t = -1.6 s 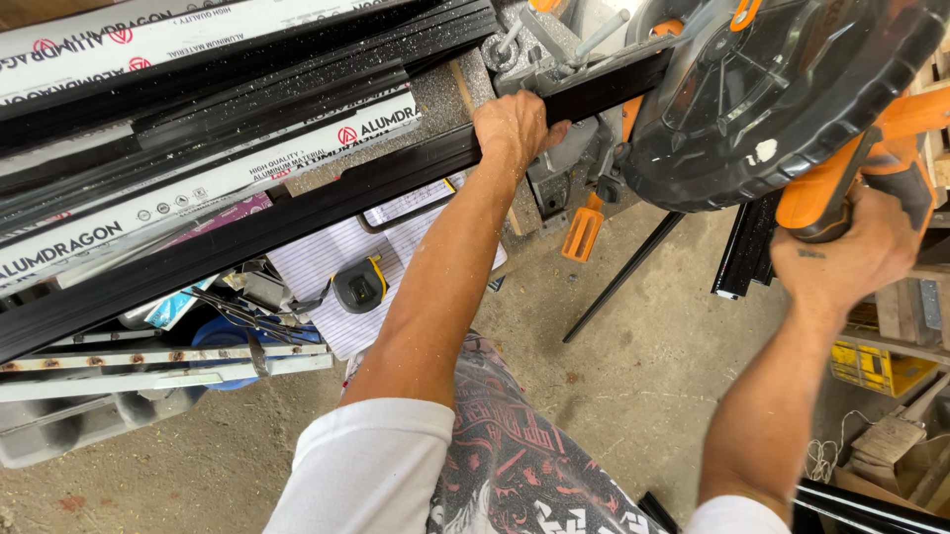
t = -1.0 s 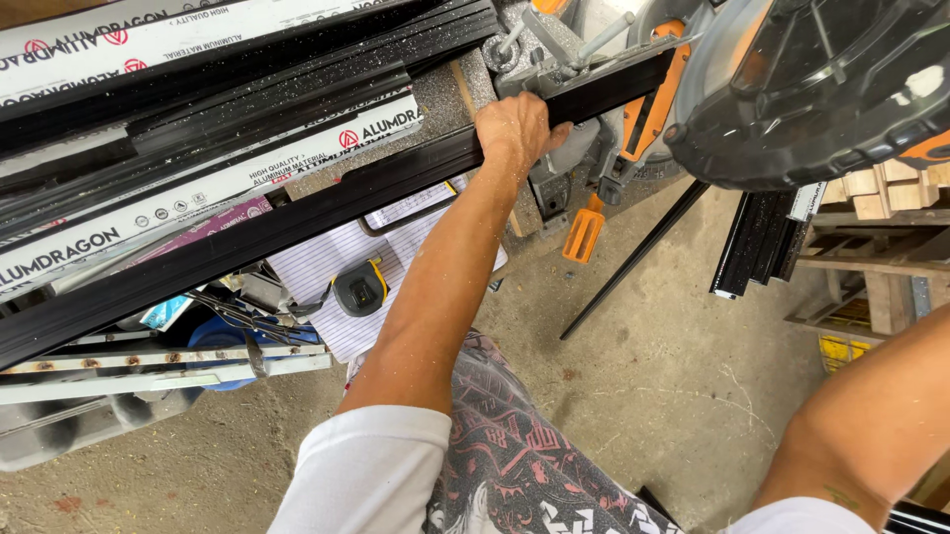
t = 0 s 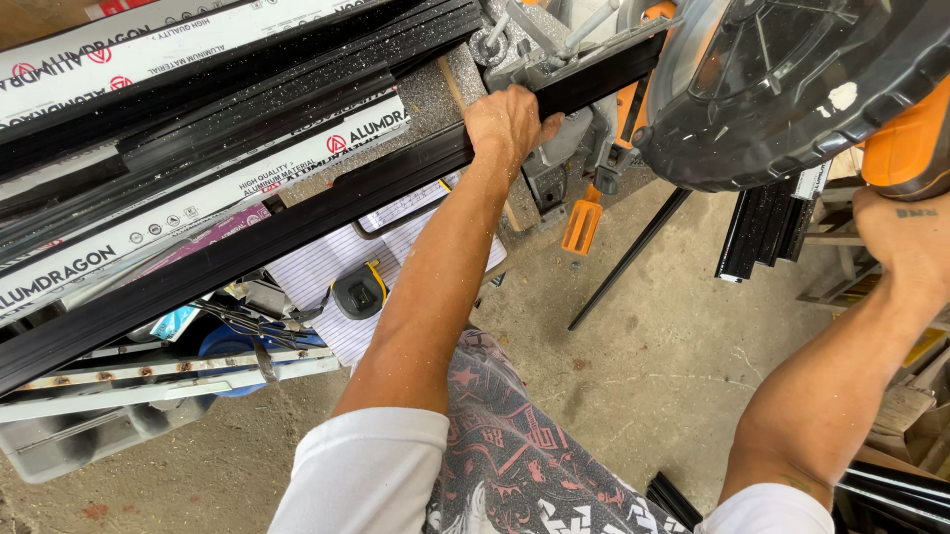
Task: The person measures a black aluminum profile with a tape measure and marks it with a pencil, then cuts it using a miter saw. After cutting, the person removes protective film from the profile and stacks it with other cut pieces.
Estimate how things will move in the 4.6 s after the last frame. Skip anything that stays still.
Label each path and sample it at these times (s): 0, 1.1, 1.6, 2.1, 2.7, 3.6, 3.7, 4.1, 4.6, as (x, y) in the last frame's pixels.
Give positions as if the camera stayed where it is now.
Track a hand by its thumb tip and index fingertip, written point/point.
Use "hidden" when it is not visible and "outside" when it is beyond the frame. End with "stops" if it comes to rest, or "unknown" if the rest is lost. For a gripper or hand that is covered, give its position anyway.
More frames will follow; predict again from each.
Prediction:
orange and black miter saw head: (799, 92) (776, 112) (838, 72) (793, 40) hidden hidden hidden hidden hidden
black aluminum profile: (338, 203) (336, 200) (305, 336) (336, 507) outside outside outside outside outside
yellow and black tape measure: (359, 292) (359, 292) (359, 292) (359, 292) (359, 292) (348, 389) (351, 468) outside (432, 448)
left hand: (566, 118)/(510, 125) (564, 116)/(508, 120) (478, 240)/(416, 253) (536, 359)/(485, 350) outside outside outside outside outside
right hand: (871, 195)/(879, 186) (814, 196)/(831, 184) (833, 137)/(897, 78) (686, 228)/(756, 154) (503, 374)/(489, 342) (343, 395)/(305, 351) (352, 452)/(315, 418) outside (448, 443)/(406, 423)

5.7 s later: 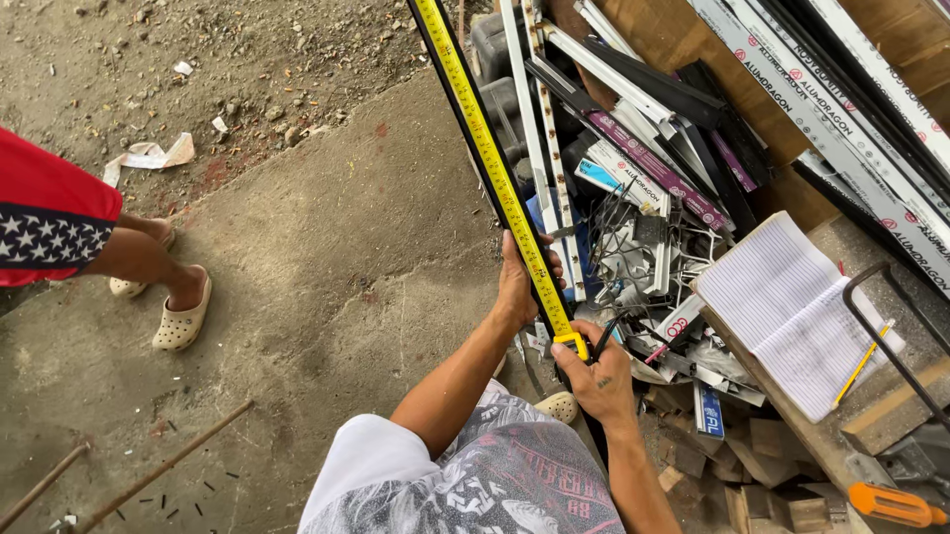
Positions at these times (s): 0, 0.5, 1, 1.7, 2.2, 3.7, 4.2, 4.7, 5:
black aluminum profile: (502, 208) (503, 205) (503, 207) (503, 204) (503, 204) hidden hidden (448, 251) (454, 218)
yellow and black tape measure: (573, 346) (572, 353) (572, 353) (570, 352) (567, 352) outside outside outside (678, 515)
right hand: (557, 347)/(570, 329) (558, 356)/(572, 337) (557, 355)/(572, 336) (554, 356)/(572, 335) (551, 356)/(569, 338) outside/(690, 530) outside/(704, 522) outside/(704, 518) outside/(670, 483)

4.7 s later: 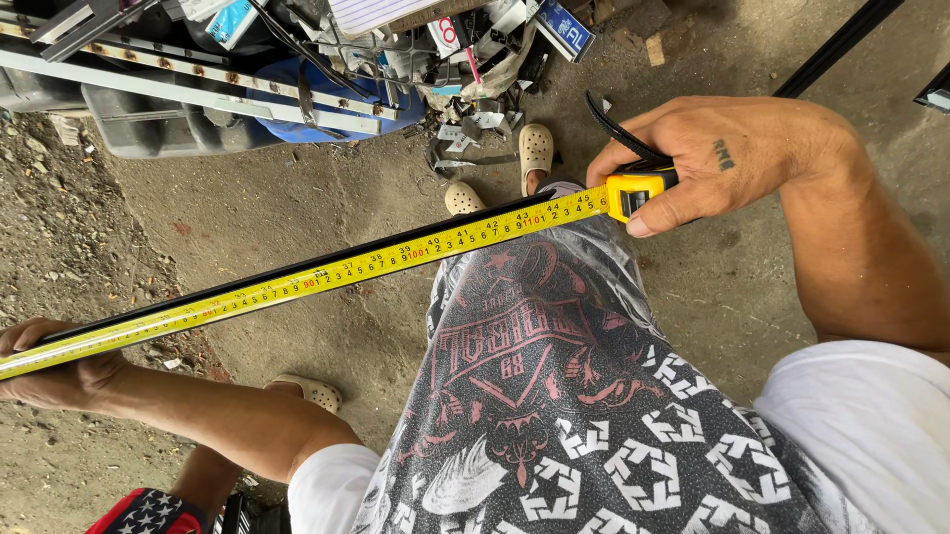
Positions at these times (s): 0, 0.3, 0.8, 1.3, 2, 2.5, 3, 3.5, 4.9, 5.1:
black aluminum profile: (267, 276) (216, 270) (112, 310) (157, 361) (323, 244) (466, 121) outside outside outside outside
black aluminum profile: (836, 44) (836, 44) (836, 44) (836, 44) (836, 44) outside (818, 96) outside outside outside
yellow and black tape measure: (638, 194) (599, 177) (366, 209) (475, 69) outside outside hidden hidden hidden hidden
left hand: outside outside (176, 288)/(180, 239) (176, 353)/(181, 306) (246, 245)/(252, 220) (463, 102)/(471, 86) (628, 74)/(632, 64) (810, 304)/(841, 284) outside outside
right hand: (632, 239)/(593, 181) (610, 219)/(566, 168) (377, 254)/(322, 210) (455, 91)/(448, 50) outside outside (780, 130)/(825, 111) outside outside outside

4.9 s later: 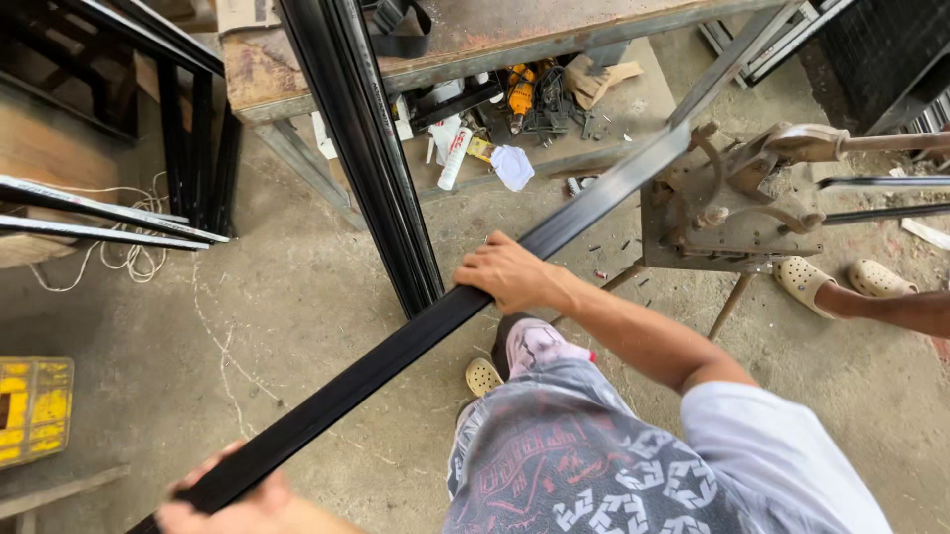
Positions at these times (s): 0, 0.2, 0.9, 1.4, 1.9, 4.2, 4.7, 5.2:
black aluminum profile: (430, 326) (457, 276) (588, 50) (611, 3) (562, 15) stops
black aluminum profile: (438, 323) (463, 273) (582, 38) outside (559, 7) stops
pair of black aluminum profiles: hidden hidden (321, 82) (321, 82) (321, 82) hidden (279, 93) (289, 103)
left hand: (164, 510)/(188, 490) (301, 366)/(313, 357) (487, 77)/(500, 82) (386, 148)/(374, 150) (325, 81)/(285, 72) unknown
right hand: (496, 300)/(464, 286) (474, 276)/(438, 261) outside outside (462, 51)/(445, 26) (412, 236)/(417, 222) (351, 182)/(350, 168) (366, 207)/(360, 195)

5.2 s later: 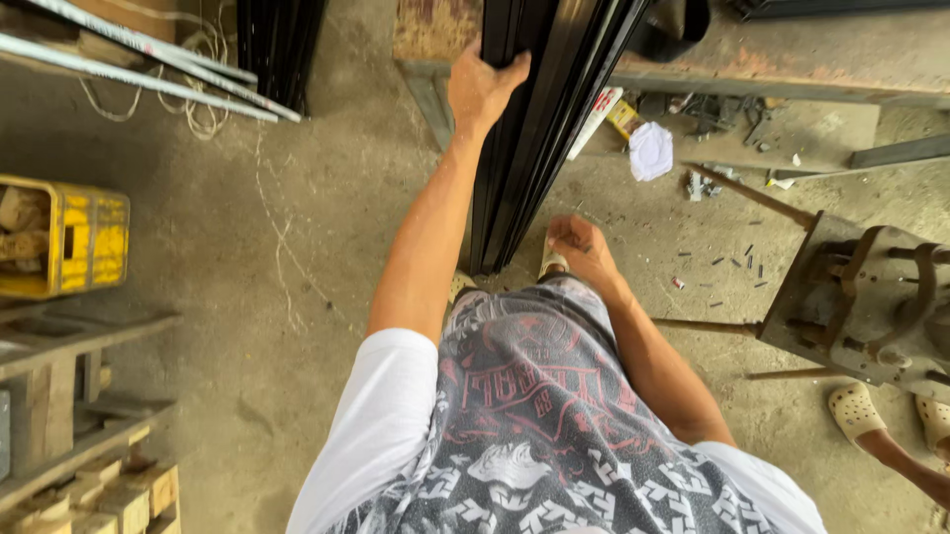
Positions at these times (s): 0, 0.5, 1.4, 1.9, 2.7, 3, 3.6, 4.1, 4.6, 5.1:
pair of black aluminum profiles: (497, 82) (489, 91) (428, 215) (372, 312) (372, 422) (361, 422) outside outside outside outside
left hand: (537, 45)/(517, 36) (525, 62)/(515, 47) (450, 235)/(425, 208) (432, 309)/(415, 292) (456, 425)/(420, 408) (451, 520)/(374, 470) outside outside outside outside
right hand: (538, 233)/(534, 215) (547, 243)/(544, 225) (436, 251)/(421, 229) (422, 322)/(403, 289) (451, 418)/(434, 391) (445, 498)/(405, 494) outside outside outside outside

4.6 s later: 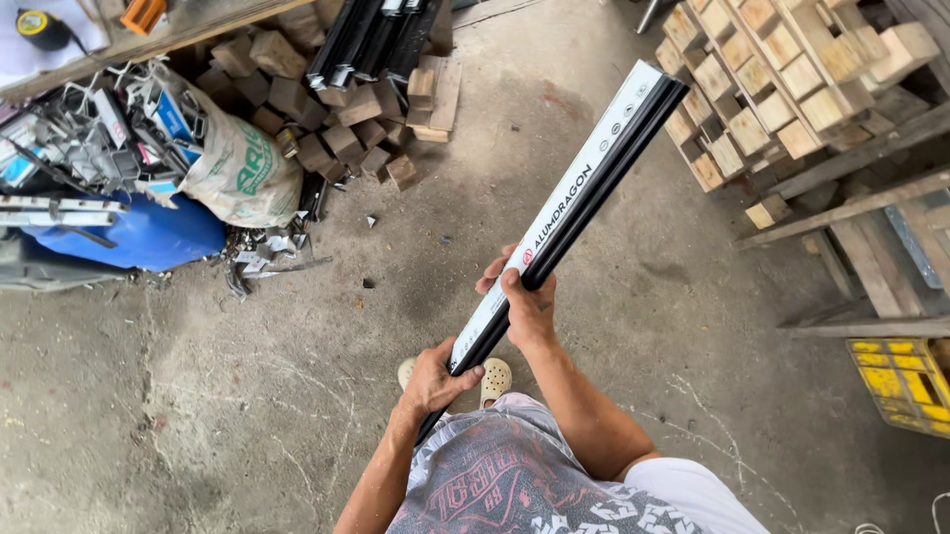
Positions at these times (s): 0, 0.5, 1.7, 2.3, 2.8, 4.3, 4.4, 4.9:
pair of black aluminum profiles: (542, 252) (439, 196) (127, 97) (77, 81) (59, 121) outside outside outside
white printed protective film: (537, 242) (433, 186) (141, 97) (88, 78) (67, 121) outside outside outside
left hand: (480, 371)/(469, 354) (401, 341)/(391, 327) (227, 256)/(224, 273) (182, 212)/(173, 232) (52, 174)/(52, 192) outside outside outside
right hand: (506, 275)/(507, 253) (378, 240)/(388, 223) outside outside outside outside outside outside

